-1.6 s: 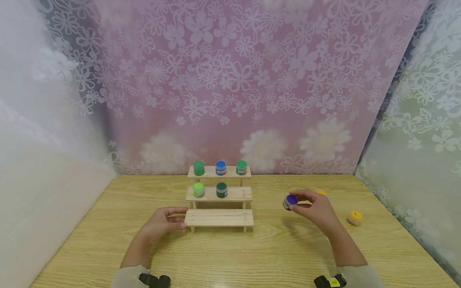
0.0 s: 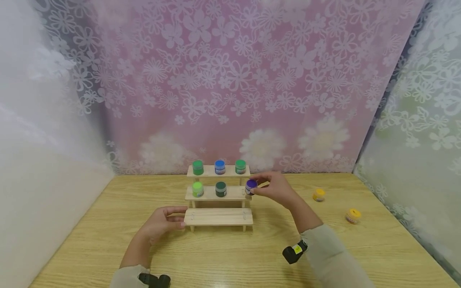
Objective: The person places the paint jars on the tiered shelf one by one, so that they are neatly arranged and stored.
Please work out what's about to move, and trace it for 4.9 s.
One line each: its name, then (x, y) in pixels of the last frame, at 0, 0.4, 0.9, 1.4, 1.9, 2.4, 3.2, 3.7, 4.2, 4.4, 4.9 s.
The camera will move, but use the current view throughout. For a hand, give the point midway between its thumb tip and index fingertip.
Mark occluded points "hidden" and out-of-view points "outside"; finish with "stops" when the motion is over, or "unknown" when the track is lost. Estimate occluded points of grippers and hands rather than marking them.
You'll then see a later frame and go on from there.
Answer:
right hand: (254, 185) (247, 186) (246, 187) (248, 186) (258, 186) (275, 186) (300, 185) (315, 188) (322, 190) stops

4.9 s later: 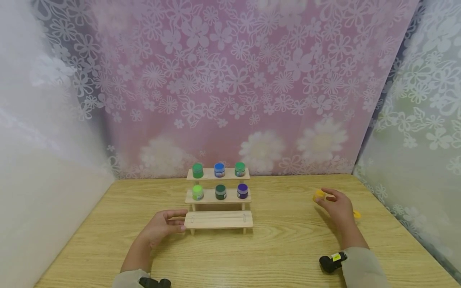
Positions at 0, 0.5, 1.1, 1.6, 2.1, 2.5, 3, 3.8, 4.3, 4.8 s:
yellow paint jar: (319, 196) (319, 196) (315, 195) (307, 192) (301, 191) (295, 192) (289, 193) (276, 197) (263, 200) (252, 203)
right hand: (322, 193) (322, 194) (319, 193) (312, 189) (304, 189) (299, 190) (293, 191) (280, 196) (268, 199) (257, 202)

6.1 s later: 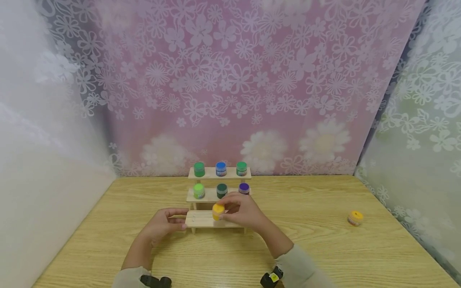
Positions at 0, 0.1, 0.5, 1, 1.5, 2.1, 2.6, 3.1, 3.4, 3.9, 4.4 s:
yellow paint jar: (218, 211) (216, 212) (211, 216) stops
right hand: (223, 210) (221, 211) (216, 214) (215, 216) (222, 211) (235, 206) (247, 204) (263, 204) (277, 205) (295, 203) (313, 200)

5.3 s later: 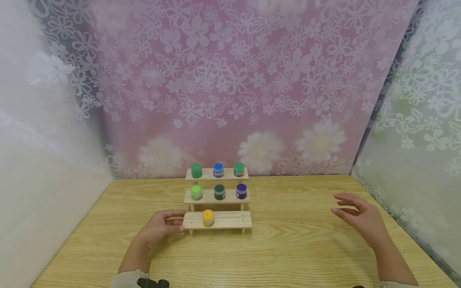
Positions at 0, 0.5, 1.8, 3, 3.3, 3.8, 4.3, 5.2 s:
yellow paint jar: (352, 217) (352, 217) (352, 217) (332, 203) (323, 202) (305, 202) (289, 201) (260, 204)
right hand: (337, 202) (348, 205) (353, 212) (335, 199) (326, 199) (310, 198) (294, 197) (264, 201)

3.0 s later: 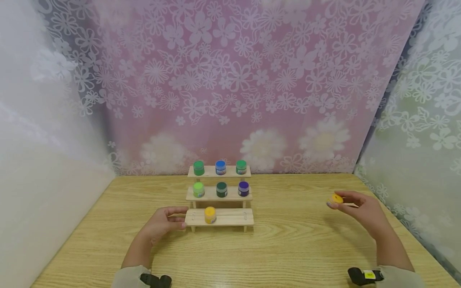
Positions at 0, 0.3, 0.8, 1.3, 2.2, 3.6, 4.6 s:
yellow paint jar: (335, 202) (326, 201) (308, 200) (292, 199) (262, 202) (237, 214) (234, 216)
right hand: (338, 198) (329, 197) (313, 197) (297, 196) (267, 200) (241, 212) (240, 213)

